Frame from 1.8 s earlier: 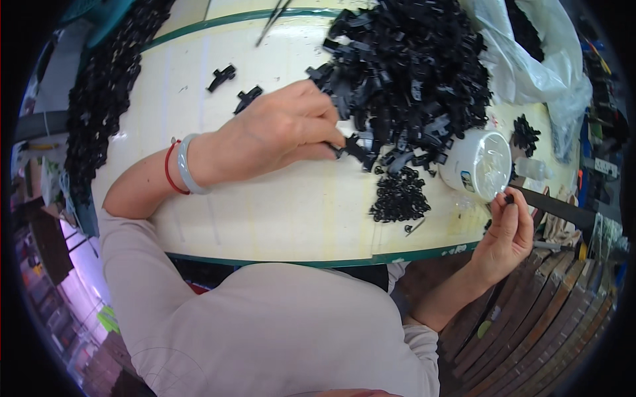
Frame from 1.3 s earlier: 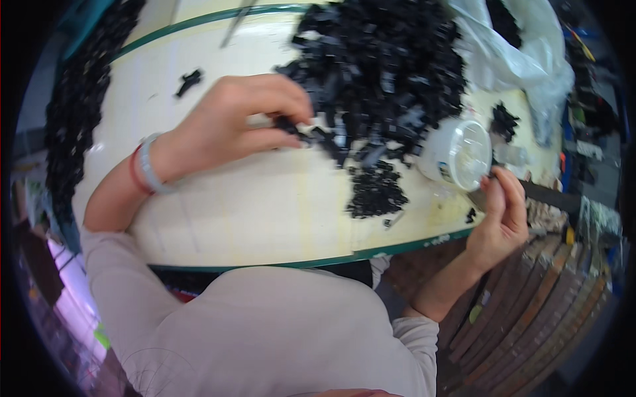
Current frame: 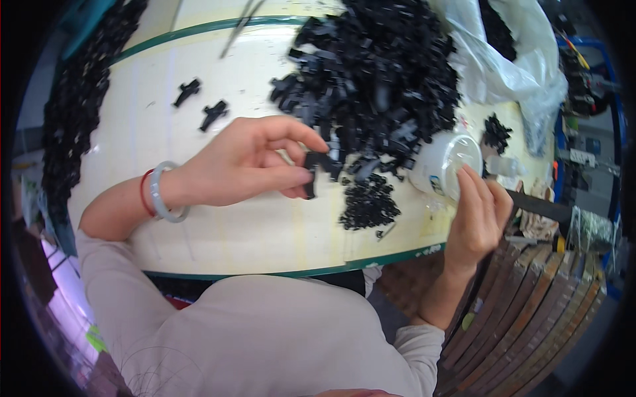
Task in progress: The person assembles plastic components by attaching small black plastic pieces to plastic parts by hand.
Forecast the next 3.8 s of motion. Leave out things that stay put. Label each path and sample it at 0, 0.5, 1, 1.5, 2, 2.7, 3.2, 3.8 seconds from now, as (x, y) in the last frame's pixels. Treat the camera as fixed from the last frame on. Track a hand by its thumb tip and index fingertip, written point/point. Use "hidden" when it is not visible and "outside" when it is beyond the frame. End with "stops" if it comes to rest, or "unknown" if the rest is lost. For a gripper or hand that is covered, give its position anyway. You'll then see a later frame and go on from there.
black cross-shaped plastic part: (312, 174) (322, 190) (322, 189) (297, 171) (193, 124) stops
black cross-shaped plastic part: hidden hidden hidden (318, 155) (318, 155) (318, 173) (327, 186) (326, 202)
small black plastic piece: hidden (350, 183) (337, 181) hidden hidden hidden hidden hidden
small black plastic piece: hidden hidden hidden hidden hidden (395, 205) (392, 203) (410, 212)
left hand: (301, 175)/(324, 148) (310, 190)/(327, 175) (312, 190)/(323, 179) (289, 173)/(295, 163) (175, 119)/(174, 105) (305, 176)/(316, 165) (315, 186)/(328, 178) (318, 204)/(333, 195)
right hand: (465, 194)/(466, 173) (351, 191)/(356, 176) (343, 189)/(345, 177) (380, 180)/(401, 161) (346, 191)/(353, 182) (405, 210)/(401, 191) (399, 210)/(397, 190) (415, 218)/(419, 203)

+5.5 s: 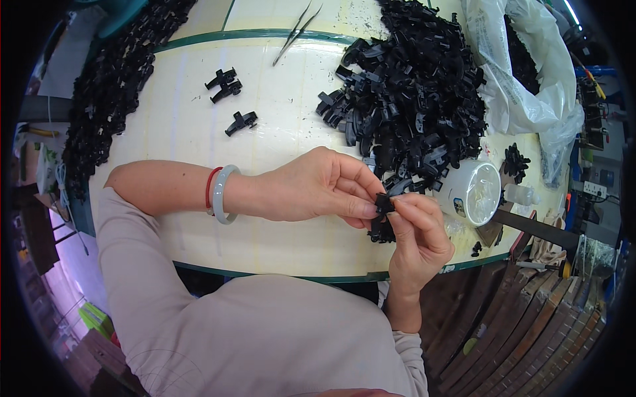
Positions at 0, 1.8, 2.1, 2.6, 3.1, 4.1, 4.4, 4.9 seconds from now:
black cross-shaped plastic part: (381, 210) (257, 137) stops
black cross-shaped plastic part: hidden (341, 103) (332, 111) (334, 111) (351, 113) (347, 190) (344, 194) (342, 186)
small black plastic piece: hidden (414, 201) (414, 206) (420, 209) (427, 212) (377, 205) stops
left hand: (373, 209)/(382, 205) (339, 117)/(331, 102) (324, 124)/(330, 100) (321, 129)/(328, 105) (343, 136)/(361, 109) (369, 212)/(369, 201) (364, 214)/(367, 204) (370, 205)/(367, 208)
right hand: (386, 212)/(396, 201) (422, 206)/(419, 207) (418, 211)/(416, 195) (410, 221)/(410, 214) (430, 220)/(430, 202) (382, 213)/(382, 199) (378, 213)/(380, 202) (377, 211)/(386, 202)

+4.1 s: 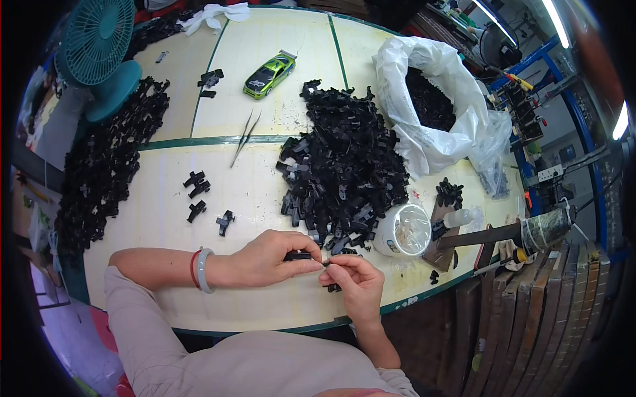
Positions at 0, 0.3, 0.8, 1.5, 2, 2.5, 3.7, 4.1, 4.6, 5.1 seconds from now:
black cross-shaped plastic part: (297, 256) (296, 259) (293, 253) (311, 255) (313, 258) (310, 263) (304, 261) (314, 261) stops
small black plastic piece: (326, 264) (324, 265) (322, 264) (367, 258) (386, 264) (340, 274) (412, 235) (382, 248) (340, 264) (330, 264)
left hand: (317, 269)/(317, 261) (314, 271)/(316, 264) (317, 263)/(317, 267) (311, 262)/(327, 255) (311, 263)/(324, 263) (324, 275)/(332, 276) (304, 266)/(327, 255) (313, 262)/(325, 261) (317, 267)/(329, 264) (316, 268)/(328, 266)
right hand: (331, 269)/(329, 259) (328, 270)/(327, 261) (326, 268)/(329, 259) (365, 265)/(370, 257) (387, 271)/(391, 255) (341, 280)/(350, 267) (415, 246)/(418, 233) (417, 250)/(413, 235) (338, 270)/(342, 261) (332, 271)/(335, 260)

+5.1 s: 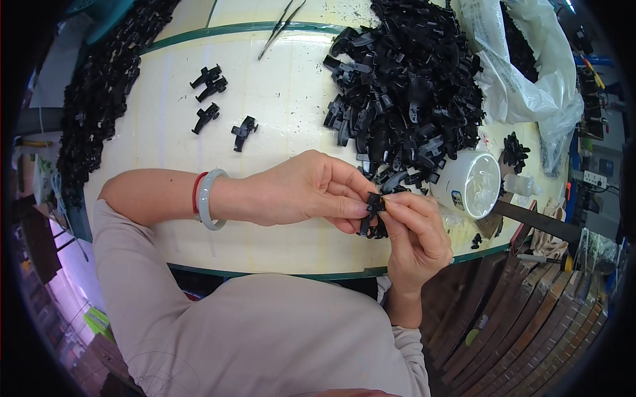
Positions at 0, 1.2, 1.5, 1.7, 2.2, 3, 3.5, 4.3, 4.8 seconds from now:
black cross-shaped plastic part: (371, 211) (265, 141) stops
black cross-shaped plastic part: hidden hidden (333, 104) (330, 104) (353, 205) (354, 209) (363, 208) stops
small black plastic piece: hidden hidden hidden (370, 233) (387, 231) (429, 222) (411, 215) (380, 204) (373, 208)
left hand: (362, 208)/(376, 204) (275, 125)/(281, 102) (321, 108)/(330, 86) (313, 103)/(328, 84) (349, 205)/(367, 189) (351, 210)/(366, 197) (358, 207)/(369, 197) (358, 205)/(369, 200) (355, 207)/(366, 202)
right hand: (380, 214)/(390, 202) (372, 214)/(378, 207) (388, 221)/(403, 207) (366, 247)/(382, 230) (387, 237)/(392, 232) (421, 230)/(432, 219) (481, 202)/(484, 185) (382, 211)/(387, 202) (370, 213)/(381, 200)

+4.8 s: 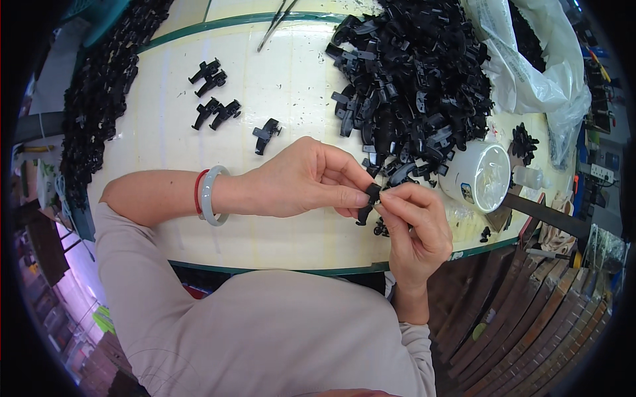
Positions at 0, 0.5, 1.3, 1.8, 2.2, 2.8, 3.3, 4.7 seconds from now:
black cross-shaped plastic part: (368, 203) (276, 139) (249, 126) (230, 117) stops
black cross-shaped plastic part: hidden hidden hidden hidden (359, 118) (377, 169) (387, 190) (298, 160)
black cross-shaped plastic part: hidden hidden (351, 127) (350, 150) stops
small black plastic piece: hidden hidden (417, 210) (423, 210) (428, 211) (423, 203) (417, 195) hidden
left hand: (361, 200)/(372, 194) (262, 140)/(267, 124) (338, 140)/(349, 114) (335, 111)/(338, 88) (336, 126)/(345, 103) (358, 171)/(377, 155) (378, 187)/(389, 173) (286, 154)/(296, 145)
right hand: (376, 206)/(387, 192) (389, 210)/(398, 203) (420, 216)/(424, 201) (422, 218)/(427, 205) (429, 220)/(433, 206) (490, 190)/(494, 178) (421, 204)/(423, 187) (392, 203)/(398, 191)

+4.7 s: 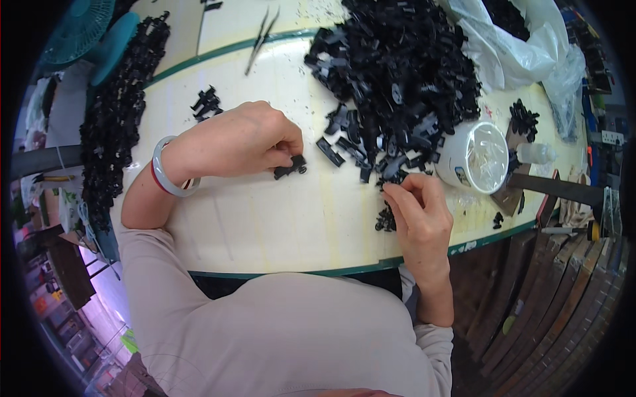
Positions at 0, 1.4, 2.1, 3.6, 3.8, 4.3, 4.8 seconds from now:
black cross-shaped plastic part: (290, 167) (246, 143) stops
black cross-shaped plastic part: (330, 152) (356, 164) (364, 188) (361, 184) (357, 180) (258, 163) hidden
black cross-shaped plastic part: hidden hidden hidden hidden hidden (347, 156) (352, 172)
small black plastic piece: hidden (481, 184) (457, 179) (374, 173) hidden hidden hidden
small black plastic piece: hidden hidden hidden hidden hidden (382, 197) (422, 208)
left hand: (283, 163)/(292, 154) (351, 156)/(360, 162) (358, 185)/(375, 178) (357, 190)/(369, 176) (350, 181)/(359, 169) (259, 150)/(262, 136) (327, 171)/(340, 161)
right hand: (392, 200)/(394, 186) (479, 194)/(487, 183) (456, 189)/(464, 177) (383, 185)/(382, 173) (399, 179)/(407, 156) (391, 203)/(391, 196) (429, 211)/(423, 199)

